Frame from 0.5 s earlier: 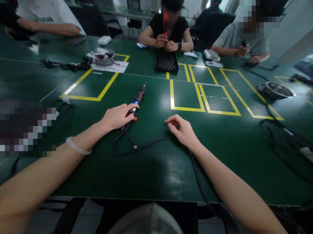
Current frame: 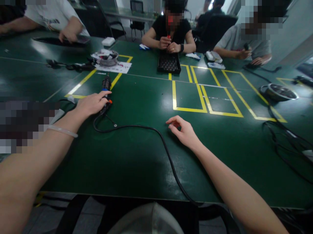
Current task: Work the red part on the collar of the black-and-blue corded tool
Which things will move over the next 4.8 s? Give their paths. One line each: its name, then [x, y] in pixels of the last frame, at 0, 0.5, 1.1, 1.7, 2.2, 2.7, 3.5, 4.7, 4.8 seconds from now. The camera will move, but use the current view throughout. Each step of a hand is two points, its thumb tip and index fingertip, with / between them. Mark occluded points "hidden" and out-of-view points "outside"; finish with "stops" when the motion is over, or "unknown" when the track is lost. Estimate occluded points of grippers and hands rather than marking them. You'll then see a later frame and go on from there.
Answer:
black-and-blue corded electric screwdriver: [105, 91] [108, 94] [145, 108] [163, 111] stops
small red part: [111, 102] [114, 104] [155, 123] [171, 126] [173, 127] [170, 127] stops
left hand: [106, 98]/[110, 93] [112, 101]/[113, 99] [153, 122]/[152, 117] [165, 119]/[167, 118] [164, 119]/[168, 117] [164, 119]/[167, 116] [166, 125]/[167, 116] [167, 126]/[166, 119] [167, 126]/[166, 119]
right hand: [170, 126]/[168, 124] [170, 127]/[167, 125] [172, 126]/[169, 124] [174, 132]/[169, 125] [177, 128]/[174, 127] [172, 129]/[170, 128] [174, 128]/[171, 127] [174, 126]/[172, 123] [170, 128]/[169, 126]

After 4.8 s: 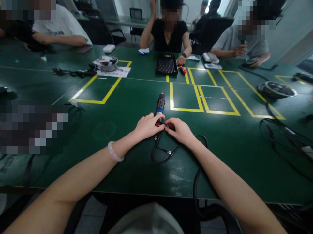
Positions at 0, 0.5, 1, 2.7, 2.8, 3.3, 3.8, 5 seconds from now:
black-and-blue corded electric screwdriver: [160, 112] [160, 111] [159, 112] [121, 102] [130, 105] [159, 112] [160, 112] [157, 112]
small red part: [167, 127] [163, 127] [166, 127] [127, 114] [136, 118] [166, 128] [169, 128] [167, 125]
left hand: [164, 126]/[163, 119] [160, 119]/[164, 117] [162, 126]/[162, 119] [130, 115]/[129, 110] [135, 117]/[135, 113] [162, 127]/[164, 121] [162, 122]/[165, 118] [156, 125]/[159, 119]
right hand: [167, 128]/[166, 126] [165, 128]/[165, 130] [168, 126]/[167, 124] [168, 125]/[166, 125] [167, 127]/[165, 126] [167, 131]/[165, 128] [174, 130]/[171, 128] [170, 126]/[169, 124]

